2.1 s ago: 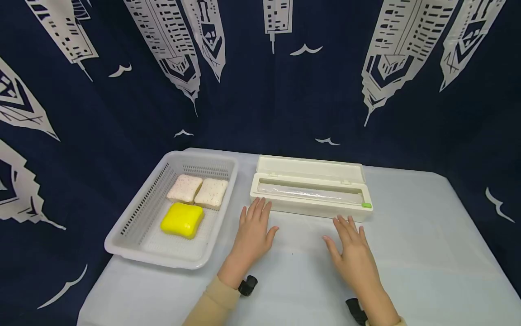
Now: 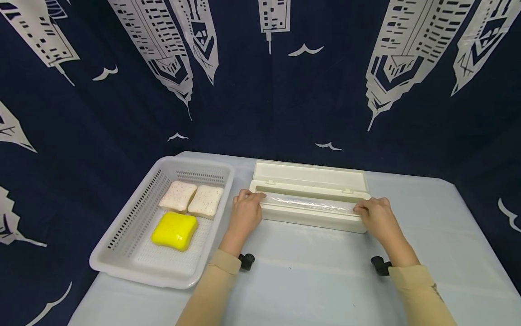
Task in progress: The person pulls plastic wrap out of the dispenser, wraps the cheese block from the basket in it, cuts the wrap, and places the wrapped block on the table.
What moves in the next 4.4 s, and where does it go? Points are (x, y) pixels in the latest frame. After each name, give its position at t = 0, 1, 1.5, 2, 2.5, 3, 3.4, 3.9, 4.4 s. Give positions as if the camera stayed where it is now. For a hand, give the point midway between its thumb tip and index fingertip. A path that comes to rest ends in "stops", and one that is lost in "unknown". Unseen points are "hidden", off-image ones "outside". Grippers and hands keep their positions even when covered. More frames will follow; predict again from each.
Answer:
clear plastic wrap sheet: (309, 204) (312, 203) (311, 203) (311, 203) (315, 196) (317, 188) (321, 181) (325, 170) (332, 159)
left hand: (266, 199) (267, 198) (269, 195) (269, 193) (270, 184) (270, 165) (275, 151) (270, 132) (261, 120)
right hand: (362, 209) (369, 203) (365, 204) (367, 203) (373, 194) (383, 178) (393, 166) (416, 145) (445, 117)

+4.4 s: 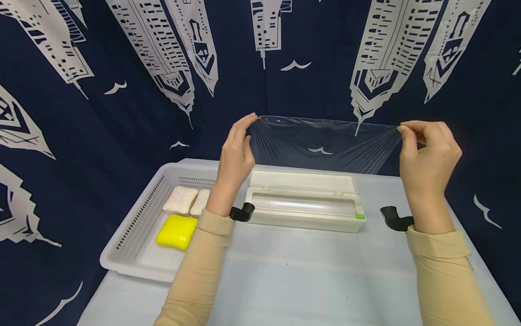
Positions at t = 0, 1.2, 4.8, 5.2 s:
yellow cheese block: (177, 232) (177, 232) (181, 230) (176, 216)
clear plastic wrap sheet: (317, 158) (304, 239) hidden (302, 271)
left hand: (256, 127) (246, 244) (182, 226) (178, 216)
right hand: (410, 122) (380, 269) unknown

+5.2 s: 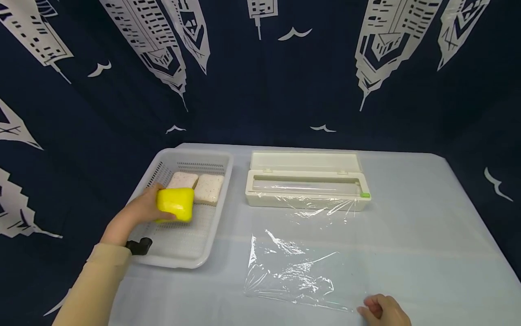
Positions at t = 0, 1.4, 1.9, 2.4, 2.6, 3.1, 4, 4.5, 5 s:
yellow cheese block: (175, 205) (293, 244) (302, 253) (301, 254) stops
clear plastic wrap sheet: (306, 254) (307, 251) (307, 250) (307, 251) (307, 250) (307, 248) (306, 244) (305, 240) (304, 239)
left hand: (177, 204) (293, 241) (302, 251) (301, 250) (291, 251) (264, 291) (263, 264) (258, 254) (258, 252)
right hand: (368, 309) (368, 302) (367, 300) (365, 299) (365, 298) (368, 296) (366, 293) (367, 273) (360, 263)

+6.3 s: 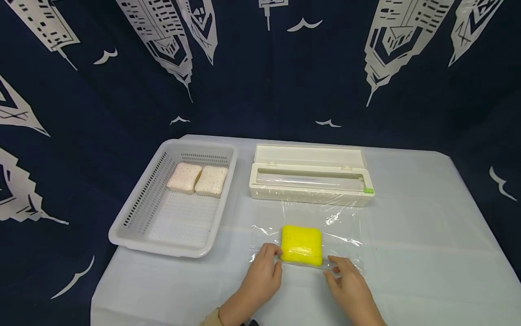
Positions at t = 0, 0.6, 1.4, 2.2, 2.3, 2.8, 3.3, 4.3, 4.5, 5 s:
yellow cheese block: (301, 245) (302, 246) (304, 229) (304, 209) stops
clear plastic wrap sheet: (306, 235) (307, 234) (306, 220) (305, 207) (305, 208) (304, 209) (305, 209) stops
left hand: (285, 258) (287, 256) (291, 234) (290, 206) (289, 207) (286, 210) (285, 207) (340, 190) (360, 192) (370, 191)
right hand: (334, 266) (325, 264) (330, 238) (329, 209) (329, 209) (333, 216) (331, 211) (362, 190) (359, 192) (365, 191)

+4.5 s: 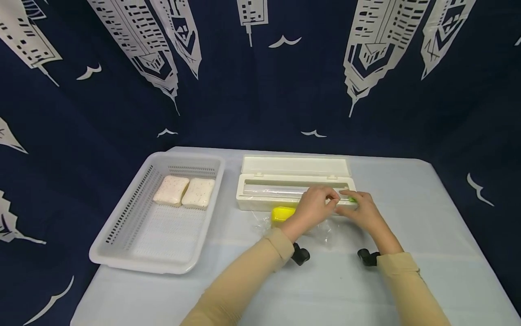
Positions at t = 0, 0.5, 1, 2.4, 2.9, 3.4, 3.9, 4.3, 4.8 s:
green slide cutter: (353, 200) (353, 200) (352, 199) (246, 193) (242, 192) stops
left hand: (343, 200) (353, 198) (355, 199) (253, 194) (245, 194) (256, 198) (257, 201) (254, 209) (255, 222)
right hand: (344, 199) (350, 199) (352, 201) (345, 198) (345, 198) (346, 202) (344, 215) (348, 219) (346, 230)

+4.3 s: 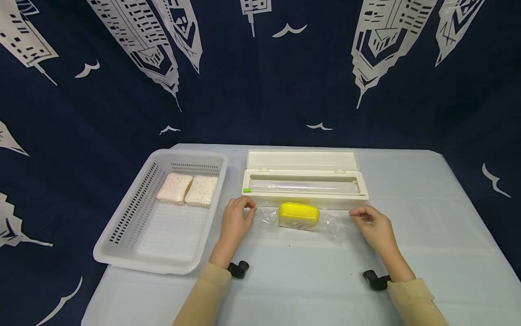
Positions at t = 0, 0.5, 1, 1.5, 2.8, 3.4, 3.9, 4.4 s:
yellow cheese block: (299, 216) (299, 216) (299, 216) (298, 215) (301, 244) stops
clear plastic wrap sheet: (301, 217) (301, 219) (301, 218) (298, 216) (301, 243) stops
left hand: (261, 206) (262, 220) (267, 211) (287, 213) (277, 227) (278, 238) (275, 233) (263, 232)
right hand: (358, 215) (355, 226) (351, 216) (319, 219) (333, 235) (337, 239) (341, 241) (335, 242)

